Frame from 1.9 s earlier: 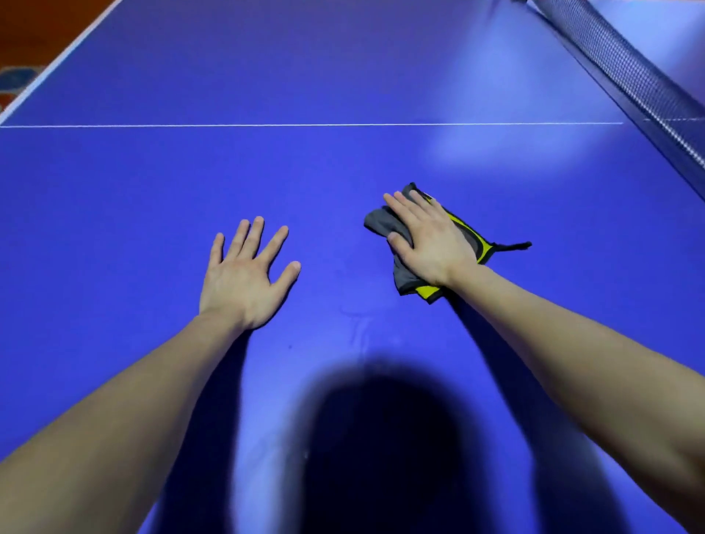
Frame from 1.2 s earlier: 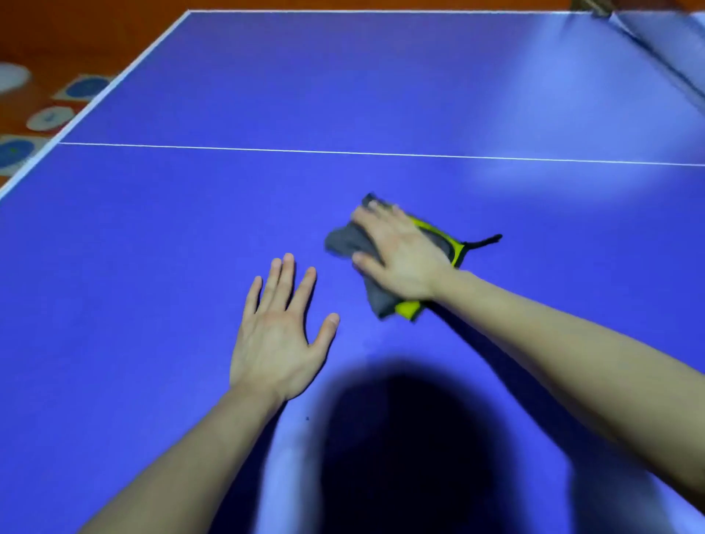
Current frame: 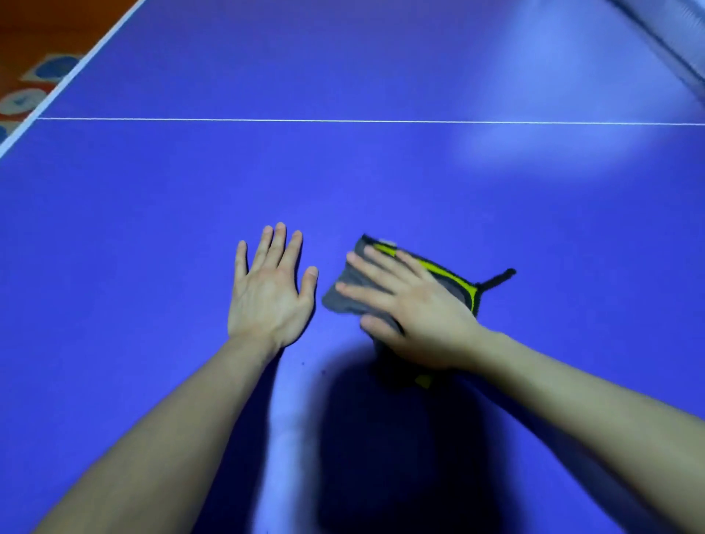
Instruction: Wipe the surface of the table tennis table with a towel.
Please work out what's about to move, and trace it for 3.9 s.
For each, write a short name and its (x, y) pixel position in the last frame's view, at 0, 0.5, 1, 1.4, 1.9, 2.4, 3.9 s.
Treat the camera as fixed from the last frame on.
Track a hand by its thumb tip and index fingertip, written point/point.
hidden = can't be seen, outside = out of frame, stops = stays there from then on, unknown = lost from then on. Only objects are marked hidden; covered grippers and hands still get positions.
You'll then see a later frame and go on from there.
grey and yellow towel: (402, 306) (394, 303) (387, 282) (503, 503) outside outside outside
left hand: (309, 266)/(293, 232) (299, 271)/(294, 239) (256, 406)/(258, 368) (264, 470)/(258, 413) outside/(246, 481) outside/(244, 480) outside
right hand: (363, 314)/(340, 280) (354, 289)/(347, 254) (355, 266)/(347, 240) (450, 495)/(419, 436) outside/(470, 509) outside outside

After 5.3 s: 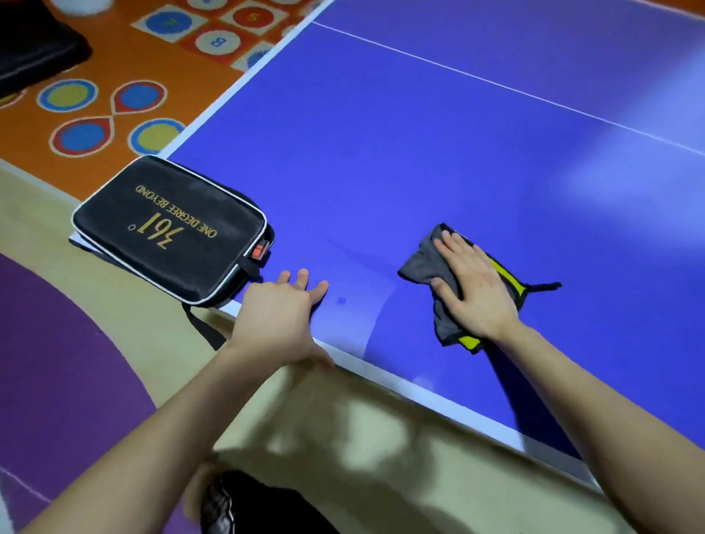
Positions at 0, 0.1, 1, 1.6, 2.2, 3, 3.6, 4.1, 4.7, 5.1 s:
grey and yellow towel: (460, 286) (462, 291) (408, 370) (499, 252) (470, 206) (541, 143) (554, 131) (555, 131) (567, 195) (394, 154)
left hand: (341, 365)/(330, 277) (343, 365)/(330, 274) (311, 313)/(314, 286) (378, 185)/(400, 129) (388, 177)/(424, 120) (387, 135)/(408, 83) (388, 132)/(414, 82) (389, 131)/(413, 80) (388, 130)/(408, 82) (354, 122)/(369, 98)
right hand: (436, 278)/(439, 240) (436, 280)/(448, 244) (395, 340)/(446, 333) (495, 226)/(535, 218) (451, 191)/(459, 174) (540, 119)/(554, 128) (553, 108)/(577, 117) (550, 106)/(577, 110) (563, 169)/(590, 176) (380, 140)/(403, 129)

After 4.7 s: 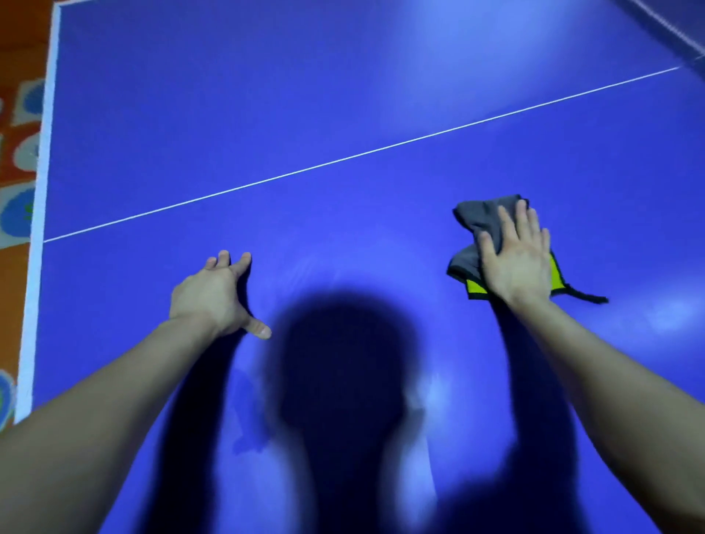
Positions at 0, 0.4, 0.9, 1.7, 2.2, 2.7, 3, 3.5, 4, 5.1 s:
grey and yellow towel: (502, 250) (310, 356) (367, 444) (294, 348) (267, 314) (215, 237) (320, 206) (324, 224) (254, 239) (221, 313)
left hand: (281, 339)/(249, 245) (235, 377)/(226, 326) (102, 506)/(109, 432) (129, 315)/(159, 237) (155, 240)/(202, 169) (150, 233)/(208, 166) (156, 231)/(210, 159) (157, 230)/(199, 152) (97, 247)/(140, 160) (83, 255)/(129, 194)
right hand: (484, 231)/(505, 210) (282, 358)/(293, 314) (337, 419)/(387, 389) (268, 319)/(313, 294) (251, 291)/(287, 265) (203, 224)/(216, 194) (314, 188)/(339, 170) (320, 204)/(347, 187) (248, 221)/(272, 196) (206, 294)/(243, 274)

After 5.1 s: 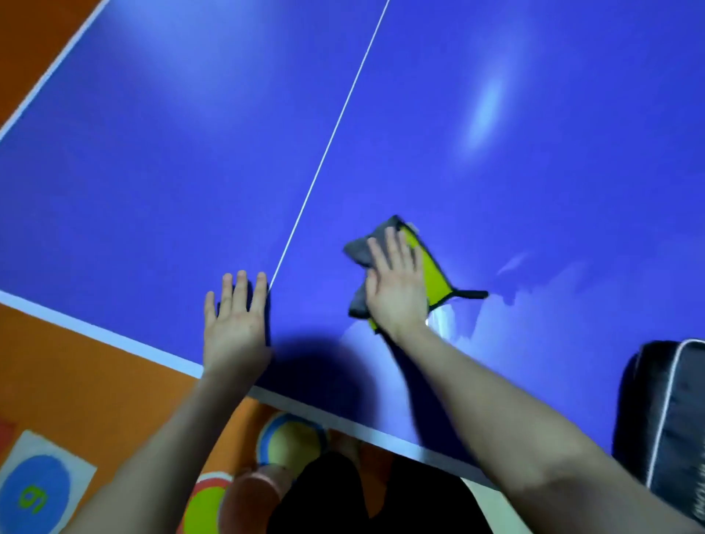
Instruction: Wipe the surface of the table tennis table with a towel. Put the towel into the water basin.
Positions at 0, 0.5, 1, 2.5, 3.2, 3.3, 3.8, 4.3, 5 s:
grey and yellow towel: (394, 273) (570, 291) (575, 291) outside outside (702, 350) (669, 380) (668, 252) (641, 307)
black zippered paddle case: (670, 424) (670, 424) (670, 424) (654, 446) outside outside (637, 179) (560, 188) (536, 189)
left hand: (266, 352)/(255, 274) (360, 324)/(354, 312) (529, 281)/(521, 265) outside/(647, 341) outside outside (606, 194)/(600, 179) (546, 200)/(562, 190) (511, 230)/(538, 212)
right hand: (372, 275)/(376, 241) (549, 273)/(562, 252) (625, 319)/(617, 320) outside outside outside/(695, 389) (626, 379)/(637, 337) (627, 244)/(651, 213) (601, 305)/(618, 268)

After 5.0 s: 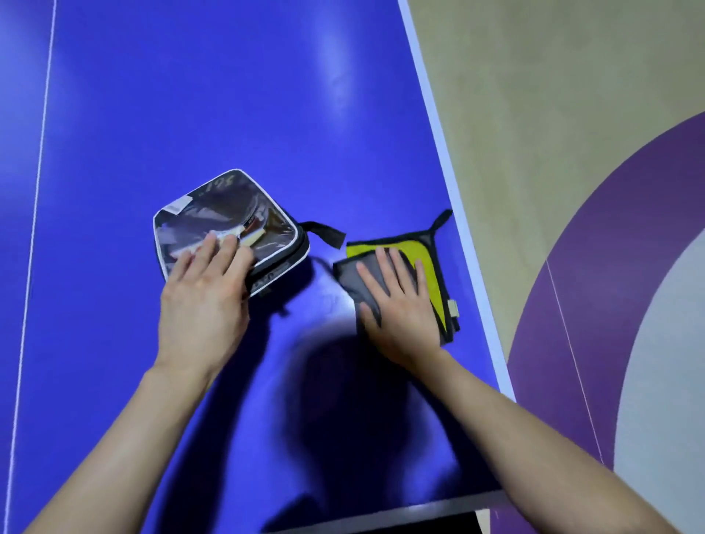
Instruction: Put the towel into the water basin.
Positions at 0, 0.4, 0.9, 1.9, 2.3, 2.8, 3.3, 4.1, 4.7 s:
grey and yellow towel: (397, 288) (422, 224) (446, 384) (405, 368) (364, 277) (340, 260) (375, 268) (422, 417) (483, 461)
black zippered paddle case: (229, 235) (204, 252) (148, 481) (197, 467) (208, 475) (212, 474) (212, 470) (210, 472) (208, 478)
left hand: (216, 291)/(234, 260) (181, 302)/(216, 249) (178, 495)/(106, 519) (251, 504)/outside (253, 502)/outside (261, 510)/(189, 499) (261, 505)/(191, 493) (264, 500)/(197, 486) (267, 511)/(199, 484)
right hand: (366, 301)/(367, 260) (382, 221)/(398, 187) (415, 405)/(401, 363) (378, 394)/(353, 359) (331, 301)/(317, 261) (303, 285)/(294, 244) (344, 292)/(331, 255) (383, 418)/(389, 374) (447, 457)/(452, 414)

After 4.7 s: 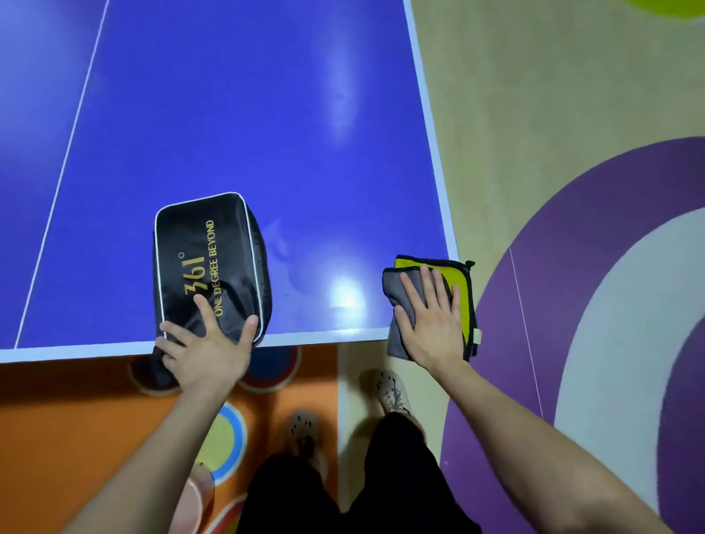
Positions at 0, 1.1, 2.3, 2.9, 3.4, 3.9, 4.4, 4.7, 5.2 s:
grey and yellow towel: (430, 308) (426, 269) (383, 103) (324, 67) (371, 124) (256, 147) (311, 179) (403, 240) (422, 292)
black zippered paddle case: (210, 275) (257, 274) (268, 205) (268, 205) (248, 246) (243, 270) (244, 288) (240, 297) (232, 301)
left hand: (253, 316)/(197, 297) (286, 315)/(230, 287) (309, 159)/(277, 140) (247, 154)/(228, 147) (270, 216)/(260, 196) (242, 253)/(234, 206) (212, 272)/(195, 228) (235, 284)/(271, 230) (227, 300)/(261, 262)
right hand: (402, 305)/(410, 273) (396, 274)/(400, 240) (360, 105)/(359, 79) (299, 73)/(295, 51) (346, 127)/(345, 106) (238, 162)/(223, 140) (286, 185)/(284, 155) (382, 242)/(382, 215) (397, 294)/(402, 264)

